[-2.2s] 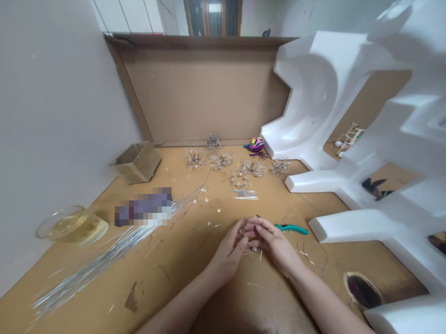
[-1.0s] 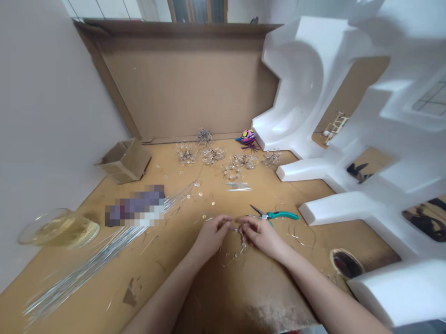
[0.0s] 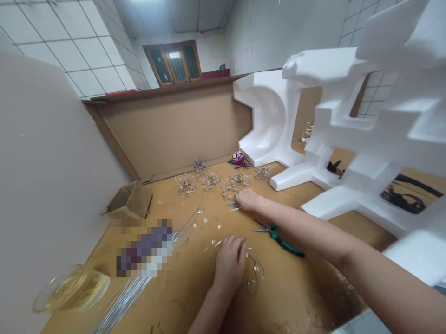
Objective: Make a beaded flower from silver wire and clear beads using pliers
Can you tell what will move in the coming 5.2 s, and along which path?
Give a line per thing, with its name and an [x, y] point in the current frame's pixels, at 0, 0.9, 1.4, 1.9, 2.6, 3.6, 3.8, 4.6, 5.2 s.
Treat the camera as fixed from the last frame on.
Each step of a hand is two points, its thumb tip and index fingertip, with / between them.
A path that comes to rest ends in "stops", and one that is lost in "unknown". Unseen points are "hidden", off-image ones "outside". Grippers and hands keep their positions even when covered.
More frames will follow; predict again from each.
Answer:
short silver wire piece: hidden [239, 208] [240, 207] [251, 226] [256, 237] [257, 242] hidden hidden hidden
left hand: [242, 245]/[248, 242] [243, 244]/[249, 244] [242, 242]/[247, 240] [248, 233]/[251, 240] [255, 235]/[252, 240] [259, 241]/[255, 246] [256, 241]/[252, 245] [253, 240]/[249, 246] [251, 242]/[242, 251]

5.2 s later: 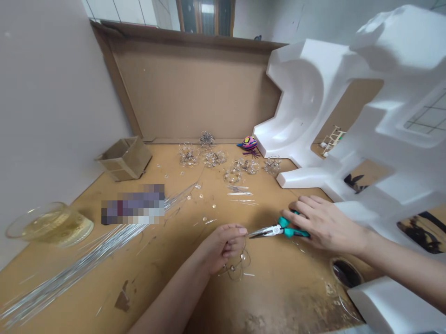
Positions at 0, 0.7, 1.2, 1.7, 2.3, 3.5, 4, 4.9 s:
teal-handled needle-nose pliers: [284, 229] [289, 235] [306, 229] [298, 232] [288, 236] [293, 235] [268, 227] [271, 220]
left hand: [247, 232]/[234, 237] [254, 237]/[249, 241] [254, 236]/[247, 237] [249, 233]/[243, 239] [247, 229]/[242, 237] [240, 221]/[236, 227] [240, 236]/[235, 244] [226, 229]/[219, 236]
right hand: [295, 224]/[282, 217] [310, 233]/[293, 228] [339, 232]/[321, 232] unknown

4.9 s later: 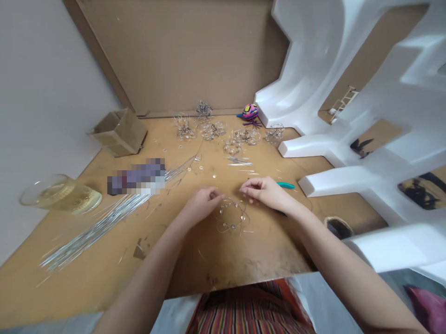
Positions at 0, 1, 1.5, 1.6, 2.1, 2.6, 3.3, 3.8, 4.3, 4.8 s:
silver wire loop with clear beads: [232, 215] [237, 216] [235, 217] [236, 219] [230, 221] [222, 208] [222, 206] [225, 204] [238, 205] [239, 210]
left hand: [225, 196]/[219, 202] [230, 200]/[231, 204] [234, 199]/[235, 196] [237, 201]/[237, 199] [235, 201]/[236, 201] [221, 187]/[220, 188] [220, 186]/[219, 187] [219, 186]/[219, 186] [225, 192]/[231, 190] [226, 197]/[231, 196]
right hand: [242, 192]/[242, 195] [241, 198]/[240, 203] [241, 198]/[241, 203] [240, 198]/[240, 204] [237, 198]/[237, 202] [233, 199]/[229, 211] [229, 214]/[230, 211] [233, 200]/[234, 203] [241, 201]/[240, 201] [244, 203]/[242, 204]

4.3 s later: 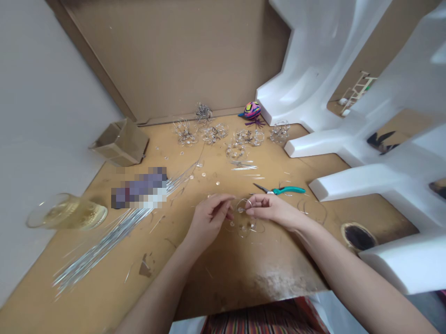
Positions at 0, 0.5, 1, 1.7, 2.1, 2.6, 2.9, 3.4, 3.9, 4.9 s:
silver wire loop with clear beads: [244, 217] [246, 221] [248, 221] [249, 226] [248, 226] [248, 227] [249, 227] [248, 226] [244, 232] [241, 231]
left hand: [229, 203]/[235, 200] [231, 208]/[237, 206] [233, 213]/[240, 210] [231, 212]/[238, 212] [233, 210]/[236, 213] [230, 214]/[234, 215] [230, 210]/[235, 210] [233, 208]/[235, 210] [235, 204]/[237, 207] [232, 202]/[234, 206]
right hand: [247, 212]/[247, 211] [251, 213]/[249, 214] [252, 214]/[249, 213] [252, 215]/[246, 213] [253, 216]/[246, 214] [254, 217]/[247, 216] [254, 217]/[247, 215] [254, 217]/[246, 215] [254, 218]/[246, 216] [274, 208]/[269, 193]

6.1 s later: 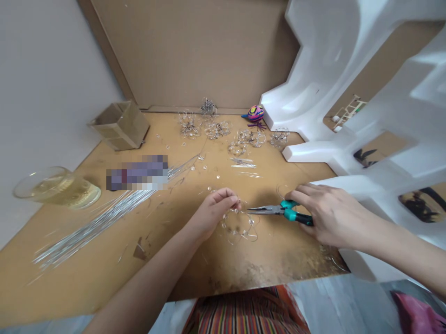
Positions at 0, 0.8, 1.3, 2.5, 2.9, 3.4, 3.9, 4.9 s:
teal-handled needle-nose pliers: hidden [284, 215] [287, 215] [268, 214] [267, 216] [273, 213] [282, 206] [276, 213]
silver wire loop with clear beads: [239, 225] [240, 226] [242, 225] [239, 222] [239, 221] [240, 215] [247, 215] [245, 211]

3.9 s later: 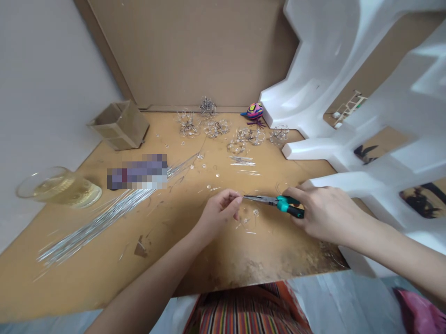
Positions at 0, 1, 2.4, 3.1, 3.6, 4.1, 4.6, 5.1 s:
teal-handled needle-nose pliers: [281, 203] [274, 210] [278, 206] [280, 207] [282, 205] [287, 207] [299, 197] [277, 191]
silver wire loop with clear beads: [245, 212] [243, 208] [248, 210] [247, 209] [250, 208] [249, 207] [255, 215] [256, 221]
left hand: [243, 199]/[242, 202] [239, 195]/[241, 197] [240, 199]/[242, 200] [242, 199]/[246, 200] [242, 200]/[246, 201] [242, 199]/[244, 197] [242, 199]/[247, 200] [247, 203]/[251, 205]
right hand: [295, 210]/[290, 201] [286, 220]/[284, 212] [289, 212]/[290, 207] [296, 216]/[283, 209] [293, 209]/[293, 206] [298, 216]/[292, 203] [296, 212]/[286, 202] [276, 210]/[262, 198]

